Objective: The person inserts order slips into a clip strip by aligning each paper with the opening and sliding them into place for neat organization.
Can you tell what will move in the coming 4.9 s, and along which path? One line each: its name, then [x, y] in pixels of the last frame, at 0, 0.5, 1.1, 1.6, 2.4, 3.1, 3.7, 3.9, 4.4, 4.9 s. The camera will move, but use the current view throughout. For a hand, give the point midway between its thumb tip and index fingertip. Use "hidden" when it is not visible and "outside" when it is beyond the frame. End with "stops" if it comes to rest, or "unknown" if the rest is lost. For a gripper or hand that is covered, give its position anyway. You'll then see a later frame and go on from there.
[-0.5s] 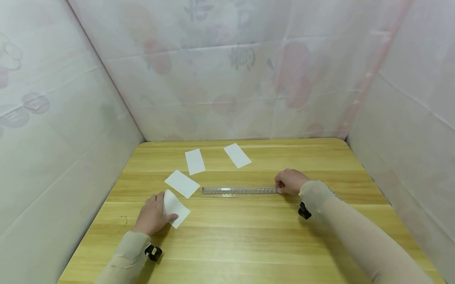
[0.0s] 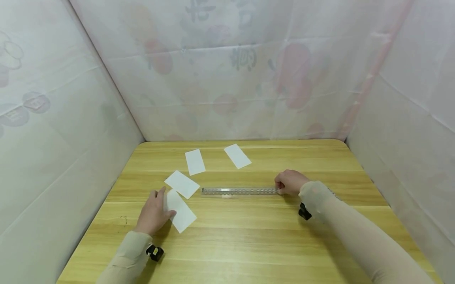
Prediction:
white paper order slip: [177, 211] [179, 211] [180, 211] [185, 206] [187, 197] [191, 199] [193, 203] [195, 207] [199, 210] [204, 211]
left hand: [175, 201] [172, 200] [178, 202] [183, 199] [197, 195] [196, 196] [195, 191] [195, 192] [198, 196] [203, 199]

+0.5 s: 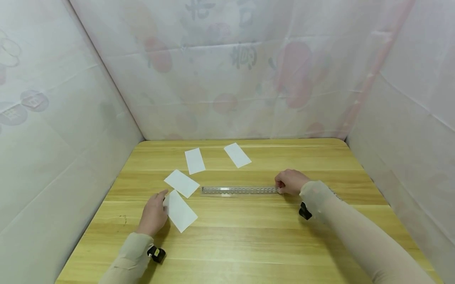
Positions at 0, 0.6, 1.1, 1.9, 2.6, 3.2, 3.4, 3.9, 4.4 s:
white paper order slip: [178, 211] [180, 210] [184, 205] [187, 196] [191, 198] [193, 203] [194, 206] [199, 210] [203, 210]
left hand: [172, 199] [177, 201] [183, 198] [196, 194] [196, 195] [194, 190] [195, 192] [198, 195] [202, 198]

